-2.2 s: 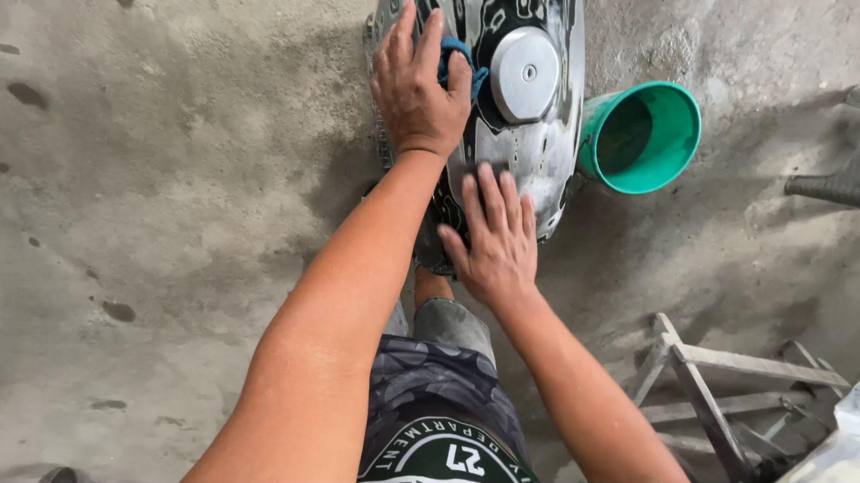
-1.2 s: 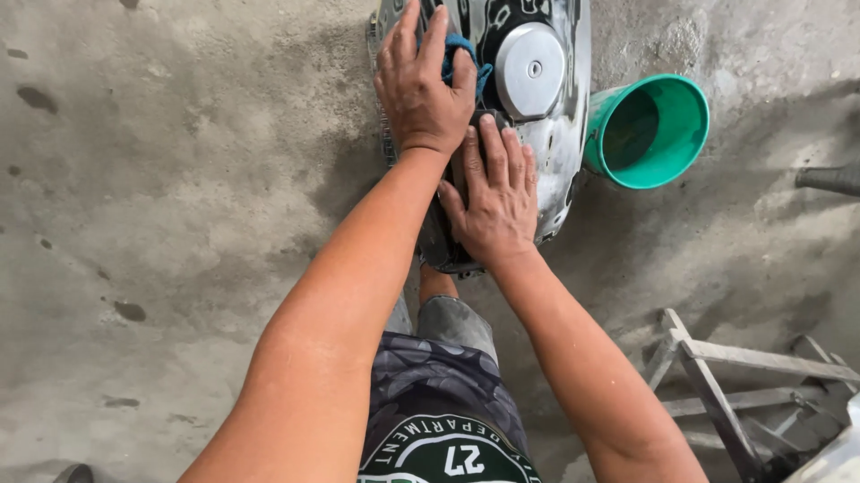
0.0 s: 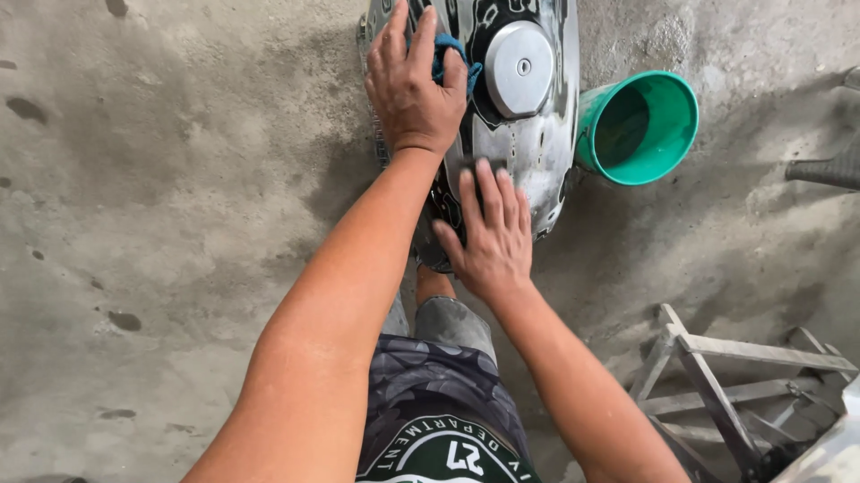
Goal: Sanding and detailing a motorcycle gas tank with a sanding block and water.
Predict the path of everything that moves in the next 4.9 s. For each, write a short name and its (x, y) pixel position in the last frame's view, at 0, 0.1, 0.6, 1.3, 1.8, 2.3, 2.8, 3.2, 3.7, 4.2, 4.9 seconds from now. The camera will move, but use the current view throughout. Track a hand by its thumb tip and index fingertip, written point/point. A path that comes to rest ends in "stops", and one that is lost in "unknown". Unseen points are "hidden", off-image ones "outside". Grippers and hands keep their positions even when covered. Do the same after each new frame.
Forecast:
blue cloth: (449, 62) (456, 63) (450, 60) (451, 68) (431, 7) (475, 156) (480, 214) (441, 38) (450, 44) (453, 38) (453, 69)
dark sanding block: (489, 177) (492, 134) (486, 126) (490, 202) (544, 206) (557, 188) (560, 183) (532, 176) (533, 143) (536, 116) (526, 172)
left hand: (451, 51)/(430, 10) (452, 52)/(431, 11) (453, 54)/(431, 10) (450, 50)/(429, 7) outside (493, 174)/(484, 113) (495, 242)/(503, 190) (451, 51)/(407, 3) (464, 61)/(422, 10) (465, 54)/(423, 2) (467, 85)/(428, 32)
right hand: (439, 227)/(467, 174) (439, 188)/(466, 135) (435, 183)/(464, 126) (444, 256)/(473, 205) (496, 243)/(530, 204) (527, 215)/(557, 180) (527, 219)/(554, 181) (488, 218)/(517, 175) (478, 191)/(510, 145) (480, 165)/(514, 118) (481, 217)/(508, 172)

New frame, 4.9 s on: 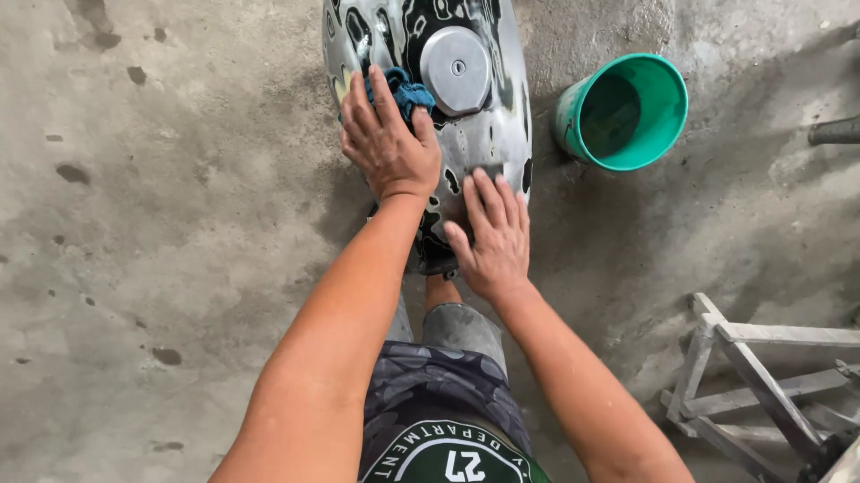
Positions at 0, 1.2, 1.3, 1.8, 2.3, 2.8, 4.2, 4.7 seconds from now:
dark sanding block: (486, 181) (484, 187) (487, 180) (486, 163) (480, 130) (478, 124) (506, 167) (500, 172)
right hand: (449, 230)/(469, 183) (446, 229)/(466, 182) (444, 230)/(465, 183) (444, 206)/(468, 157) (436, 189)/(461, 139) (434, 176)/(460, 129) (473, 205)/(494, 160) (464, 223)/(483, 177)

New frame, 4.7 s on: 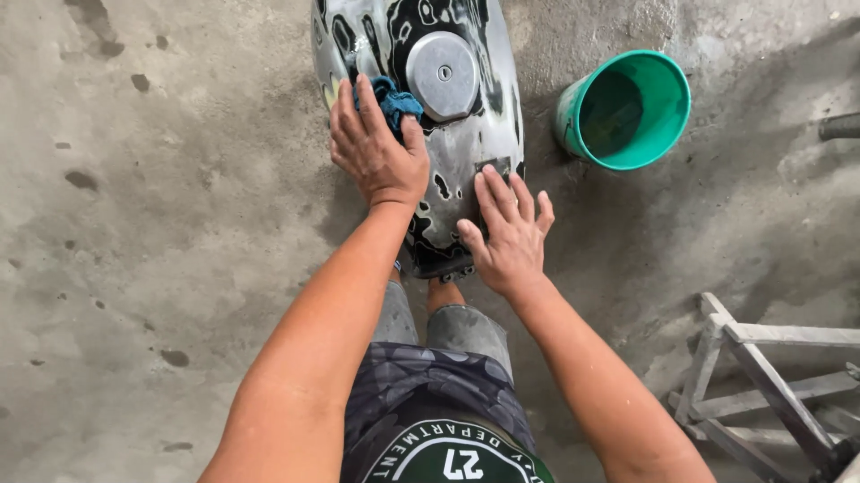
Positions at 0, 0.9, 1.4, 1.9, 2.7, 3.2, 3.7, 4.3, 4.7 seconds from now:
dark sanding block: (494, 174) (499, 152) (493, 138) (493, 111) (492, 155) (496, 127) (491, 97) (490, 149) (487, 138)
right hand: (460, 227)/(478, 180) (465, 204)/(486, 155) (456, 191)/(479, 141) (454, 172)/(477, 121) (458, 211)/(478, 163) (456, 177)/(477, 127) (453, 157)/(476, 110) (451, 197)/(474, 148) (455, 184)/(480, 132)

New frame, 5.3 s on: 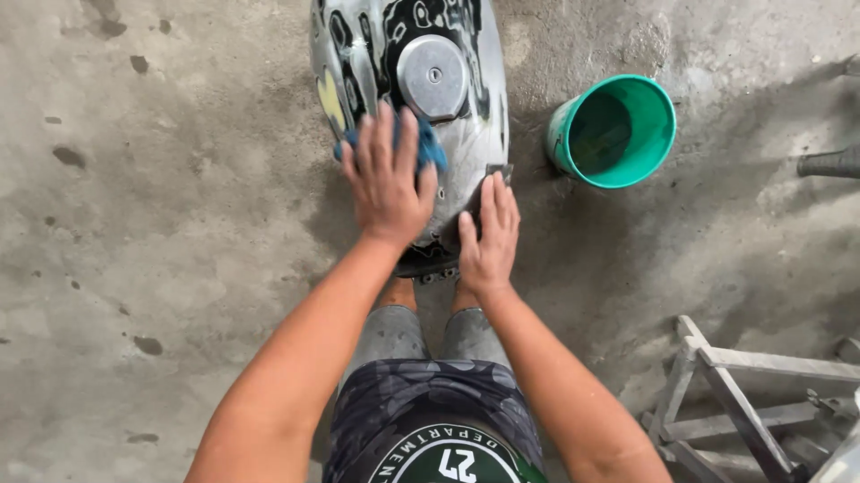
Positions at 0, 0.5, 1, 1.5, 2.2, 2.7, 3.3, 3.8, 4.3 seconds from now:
blue cloth: (407, 145) (472, 125) (435, 185) (403, 211) (385, 102) (379, 100) stops
dark sanding block: (497, 178) (501, 192) (498, 192) (497, 194) (463, 155) (457, 171) (449, 159) (453, 177) (450, 154)
left hand: (431, 165)/(406, 112) (498, 152)/(513, 102) (466, 216)/(477, 173) (411, 231)/(404, 185) (400, 113)/(357, 76) (397, 108)/(353, 76) stops
right hand: (464, 215)/(490, 179) (477, 231)/(489, 194) (476, 231)/(492, 194) (473, 230)/(489, 195) (437, 202)/(447, 157) (428, 219)/(443, 174) (425, 206)/(435, 163) (432, 230)/(440, 187) (426, 203)/(437, 159)

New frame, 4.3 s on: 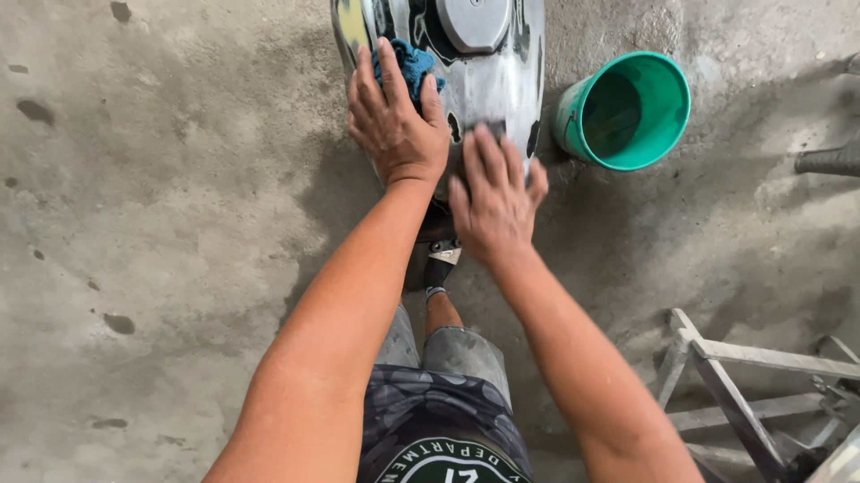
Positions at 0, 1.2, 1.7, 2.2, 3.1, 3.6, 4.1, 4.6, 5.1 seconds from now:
blue cloth: (410, 68) (414, 72) (422, 67) (412, 69) (419, 70) (419, 66) (418, 70) (453, 66) (460, 176)
dark sanding block: (486, 137) (489, 147) (497, 109) (489, 121) (486, 159) (489, 168) (492, 150) (532, 157) (543, 155)
left hand: (431, 77)/(383, 41) (434, 76)/(386, 39) (437, 76)/(388, 40) (436, 79)/(388, 40) (434, 77)/(385, 38) (437, 78)/(389, 41) (439, 77)/(391, 38) (462, 82)/(431, 28) (474, 202)/(511, 165)
right hand: (455, 189)/(472, 142) (460, 197)/(476, 152) (461, 168)/(479, 121) (460, 179)/(481, 129) (452, 209)/(471, 162) (457, 224)/(474, 178) (462, 201)/(477, 156) (492, 198)/(510, 159) (536, 187)/(532, 158)

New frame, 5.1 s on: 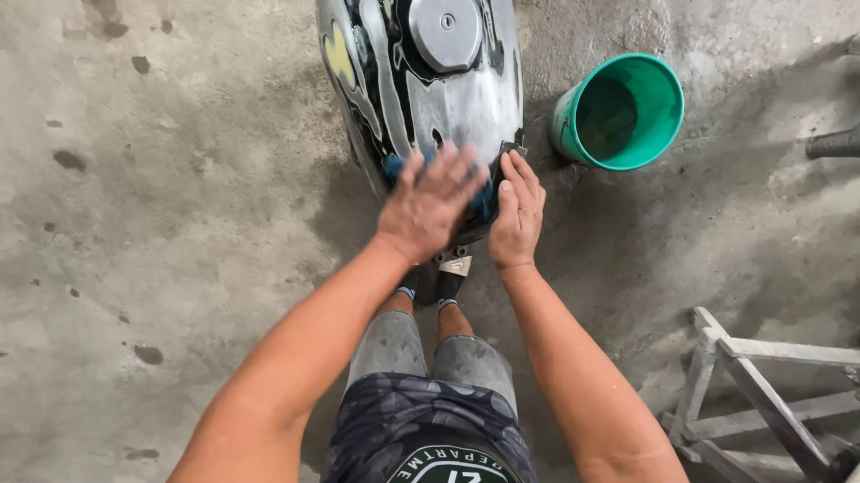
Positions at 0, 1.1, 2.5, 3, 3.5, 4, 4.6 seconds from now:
blue cloth: (437, 181) (395, 75) (405, 81) stops
dark sanding block: (512, 156) (460, 128) (457, 98) (452, 114) (455, 125) (464, 150) (465, 157)
left hand: (453, 205)/(482, 167) (410, 85)/(367, 53) (419, 91)/(380, 57) (414, 95)/(371, 64) stops
right hand: (508, 186)/(503, 159) (445, 188)/(450, 139) (444, 162)/(444, 117) (448, 170)/(446, 125) (449, 180)/(447, 136) (452, 205)/(450, 160) (457, 212)/(453, 171)

